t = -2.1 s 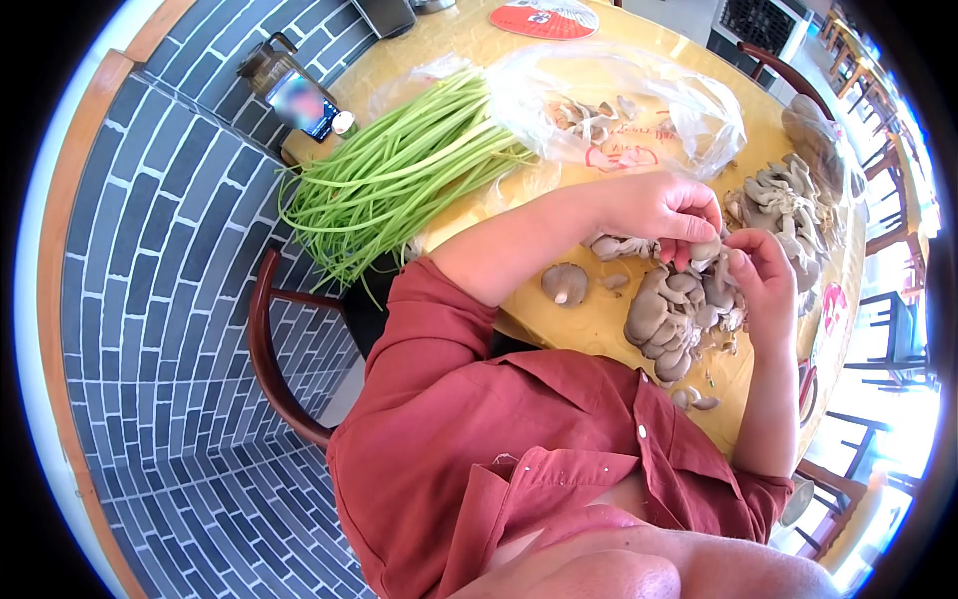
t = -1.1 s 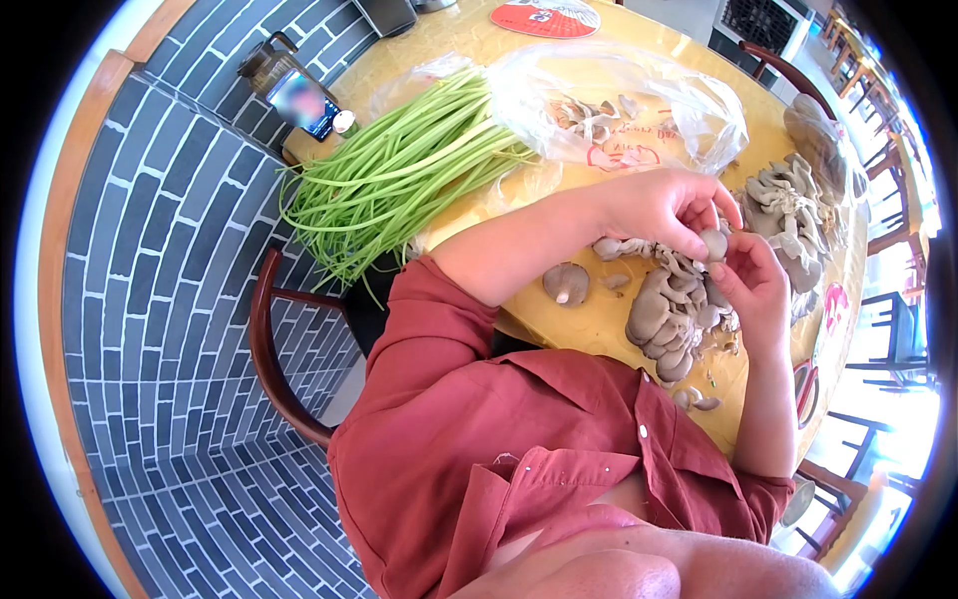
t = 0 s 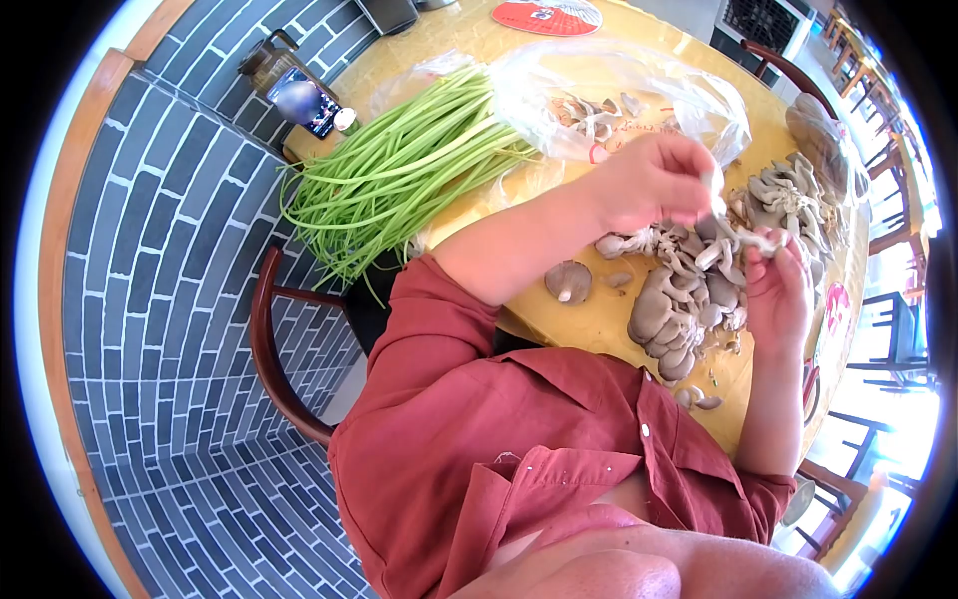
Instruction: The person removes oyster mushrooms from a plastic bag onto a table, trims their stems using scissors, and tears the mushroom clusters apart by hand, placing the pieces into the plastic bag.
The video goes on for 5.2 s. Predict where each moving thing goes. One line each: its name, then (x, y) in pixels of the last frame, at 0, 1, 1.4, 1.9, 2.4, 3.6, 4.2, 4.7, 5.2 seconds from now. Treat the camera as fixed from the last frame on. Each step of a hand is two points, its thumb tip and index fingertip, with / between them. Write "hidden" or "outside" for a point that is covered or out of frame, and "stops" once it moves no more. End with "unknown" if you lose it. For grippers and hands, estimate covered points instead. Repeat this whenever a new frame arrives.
large grey oyster mushroom: hidden (723, 235) (716, 238) (719, 202) (702, 145) (738, 224) (735, 196) (726, 166) (737, 230)
left hand: (705, 214)/(708, 197) (664, 162)/(678, 143) (698, 226)/(723, 215) (702, 188)/(718, 180) (685, 139)/(695, 127) (722, 256)/(727, 222) (727, 231)/(736, 200) (715, 193)/(724, 166) (723, 263)/(723, 236)
right hand: (771, 249)/(765, 231) (733, 244)/(744, 222) (719, 247)/(740, 216) (714, 255)/(733, 213) (730, 268)/(728, 241) (734, 256)/(741, 237) (761, 246)/(760, 232) (776, 248)/(773, 228) (737, 257)/(740, 235)

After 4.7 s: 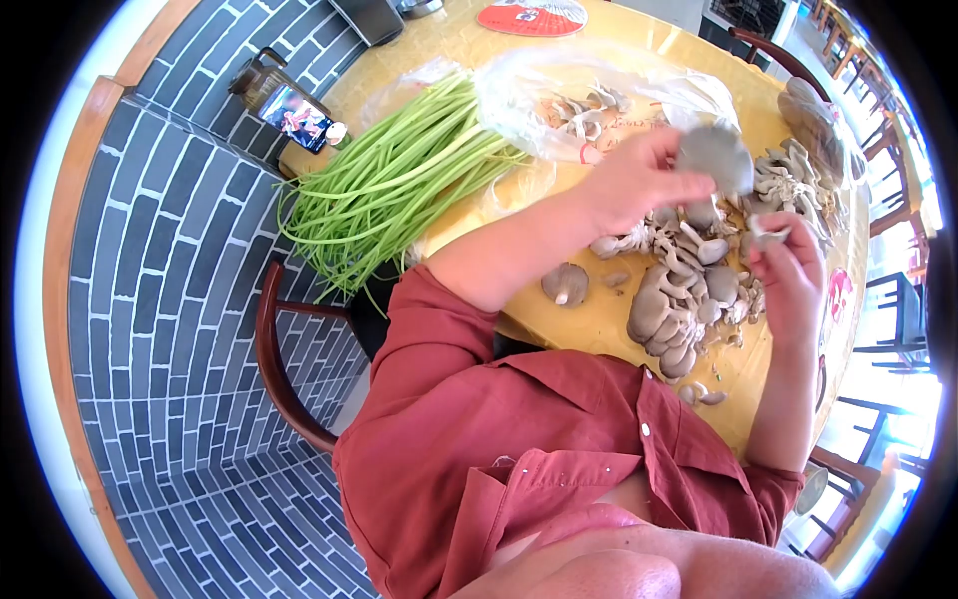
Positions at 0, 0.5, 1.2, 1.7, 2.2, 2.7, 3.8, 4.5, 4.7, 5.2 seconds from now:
large grey oyster mushroom: (716, 159) (731, 223) (718, 183) (732, 235) (738, 242) (706, 178) (756, 234) (749, 245) (745, 246) (789, 268)
left hand: (706, 187)/(714, 159) (719, 257)/(718, 230) (701, 213)/(721, 190) (718, 266)/(727, 229) (721, 271)/(721, 241) (695, 170)/(705, 158) (728, 263)/(733, 211) (711, 250)/(714, 235) (704, 255)/(710, 243) (650, 163)/(660, 153)
right hand: (772, 239)/(768, 219) (732, 251)/(735, 228) (807, 267)/(797, 254) (726, 253)/(731, 225) (731, 261)/(732, 236) (846, 264)/(836, 246) (749, 244)/(757, 221) (726, 251)/(734, 228) (728, 258)/(728, 234) (823, 285)/(808, 258)

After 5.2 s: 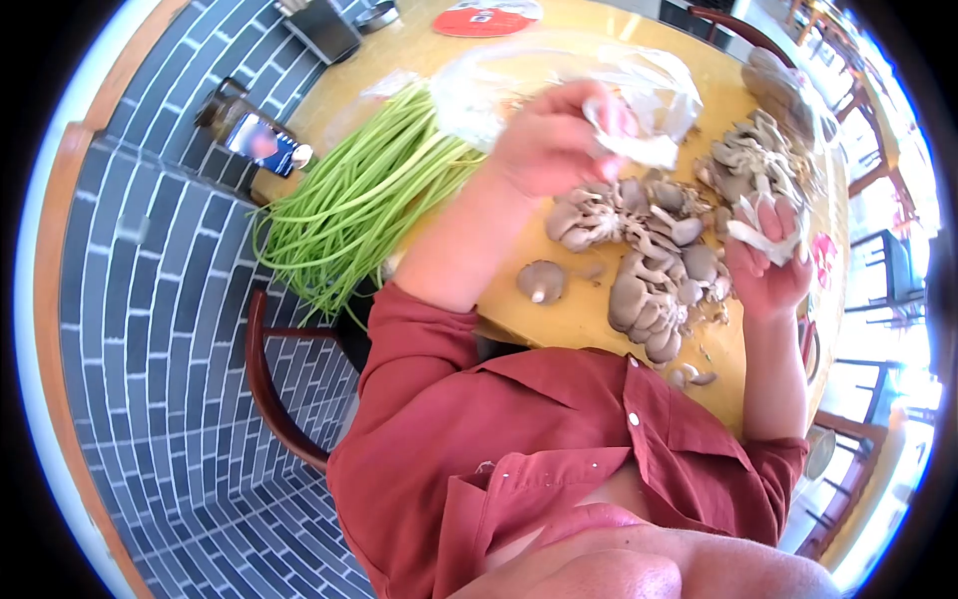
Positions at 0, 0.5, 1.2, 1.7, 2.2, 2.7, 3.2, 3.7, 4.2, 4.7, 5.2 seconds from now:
large grey oyster mushroom: (763, 240) (589, 122) (585, 93) stops
grey oyster mushroom: hidden hidden hidden (690, 220) (695, 199) (694, 206) (678, 153) (690, 205) (697, 215) (705, 216) (689, 208)
left hand: (607, 151)/(615, 139) (549, 110)/(545, 86) (631, 181)/(633, 165) (679, 236)/(688, 203) (684, 216)/(684, 195) (687, 230)/(685, 204) (671, 170)/(677, 165) (680, 223)/(682, 197) (684, 238)/(677, 215) (680, 222)/(677, 205) (672, 205)/(677, 181)
right hand: (801, 252)/(783, 227) (594, 143)/(594, 121) (703, 229)/(693, 217) (697, 232)/(700, 196) (699, 220)/(695, 203) (698, 219)/(692, 204) (738, 202)/(727, 194) (711, 222)/(703, 199) (695, 227)/(688, 212) (722, 211)/(711, 200) (672, 223)/(678, 198)

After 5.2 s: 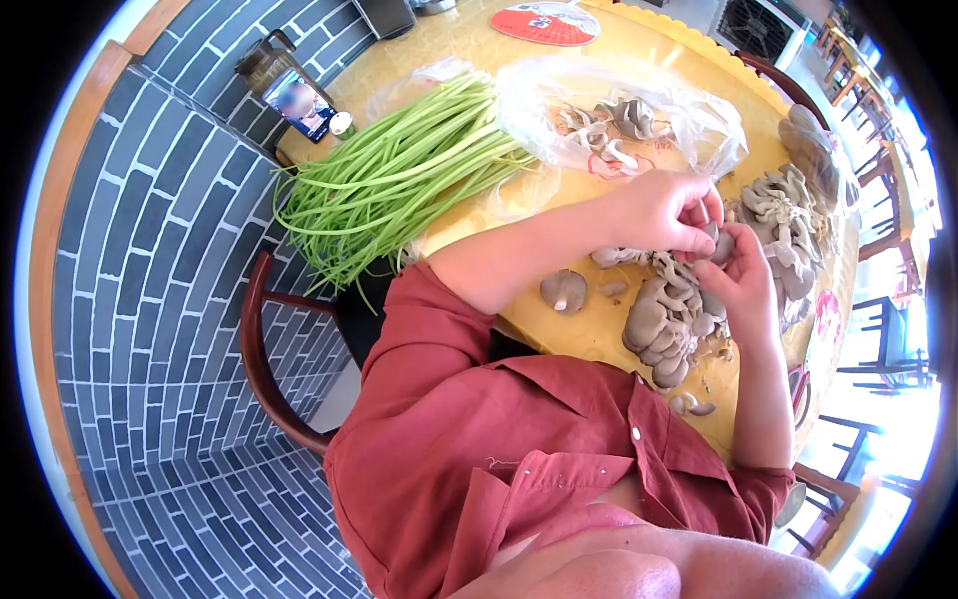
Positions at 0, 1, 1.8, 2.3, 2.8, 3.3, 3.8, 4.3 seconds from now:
small oyster mushroom: hidden (698, 228) (712, 244) (712, 230) (713, 234) (709, 191) (705, 219) (716, 241)
left hand: (707, 240)/(714, 219) (656, 155)/(651, 146) (699, 257)/(717, 215) (705, 248)/(706, 231) (707, 258)/(705, 236) (701, 212)/(704, 202) (690, 241)/(698, 223) (702, 264)/(701, 229)
right hand: (702, 256)/(711, 234) (708, 229)/(708, 212) (717, 245)/(727, 210) (716, 245)/(714, 231) (714, 249)/(711, 234) (765, 239)/(759, 227) (776, 250)/(769, 237) (718, 245)/(710, 234)

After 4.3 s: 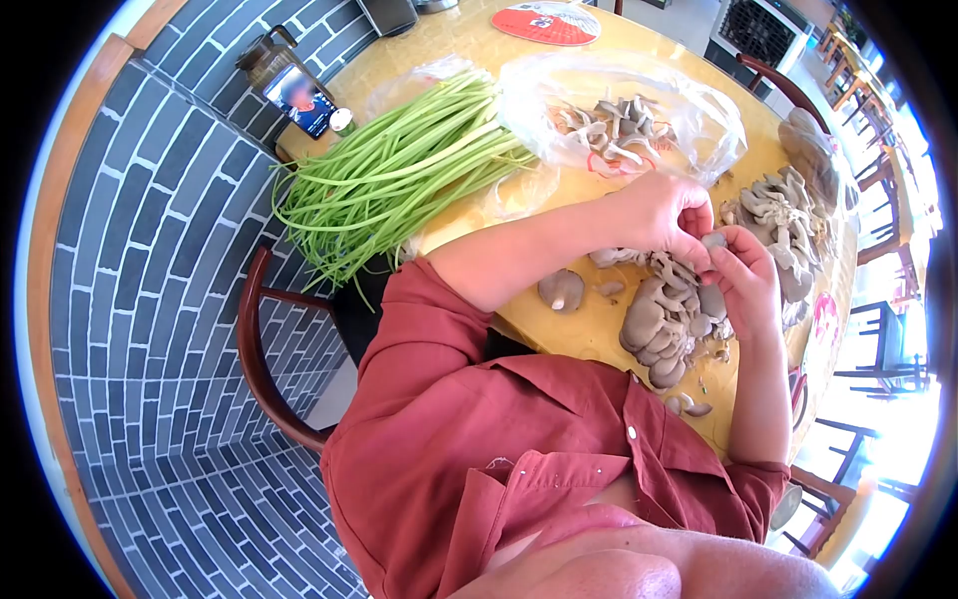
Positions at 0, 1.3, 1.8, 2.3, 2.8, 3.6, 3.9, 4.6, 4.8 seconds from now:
long-stemmed oyster mushroom: hidden (671, 214) (708, 230) (715, 204) (716, 204) (706, 172) (707, 191) (712, 220) (711, 225)
left hand: (700, 265)/(699, 230) (656, 198)/(672, 189) (696, 224)/(721, 205) (708, 226)/(706, 212) (710, 223)/(706, 210) (689, 168)/(700, 169) (693, 214)/(697, 197) (693, 234)/(692, 223) (692, 239)/(689, 224)
right hand: (716, 247)/(708, 235) (678, 234)/(680, 198) (721, 224)/(708, 192) (719, 220)/(723, 191) (722, 225)/(716, 212) (765, 223)/(756, 209) (734, 222)/(726, 208) (702, 234)/(700, 223) (704, 236)/(701, 225)

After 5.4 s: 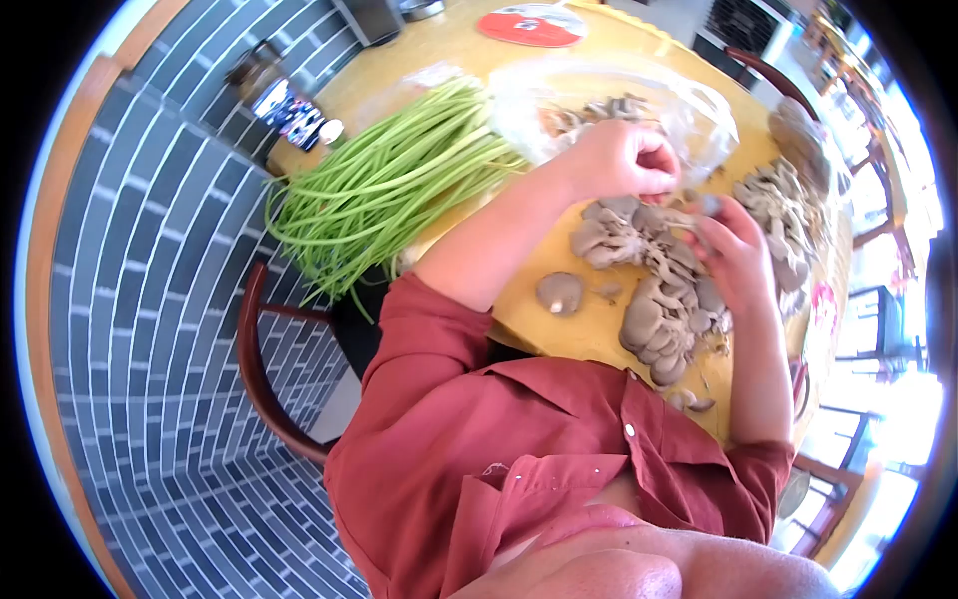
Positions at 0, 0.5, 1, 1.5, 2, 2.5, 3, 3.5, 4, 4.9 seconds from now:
long-stemmed oyster mushroom: (700, 205) (631, 119) hidden hidden hidden hidden hidden hidden hidden hidden
oyster mushroom cluster: (617, 232) (617, 232) (619, 236) (624, 240) (630, 240) (647, 225) (627, 252) (623, 272) stops
broad grey oyster mushroom: hidden hidden hidden hidden hidden (705, 204) (747, 190) (732, 213) (778, 195) (709, 201)
left hand: (665, 178)/(669, 175) (596, 121)/(601, 107) (624, 211)/(631, 197) (643, 222)/(678, 200) (650, 244)/(670, 201) (652, 214)/(654, 182) (643, 237)/(666, 201) (703, 267)/(712, 235) (687, 279)/(695, 265) (704, 211)/(706, 200)
right hand: (709, 215)/(700, 200) (652, 137)/(654, 117) (662, 238)/(662, 204) (669, 238)/(673, 204) (681, 238)/(687, 220) (715, 204)/(716, 196) (753, 199)/(757, 183) (738, 227)/(745, 204) (783, 211)/(790, 190) (713, 220)/(717, 212)

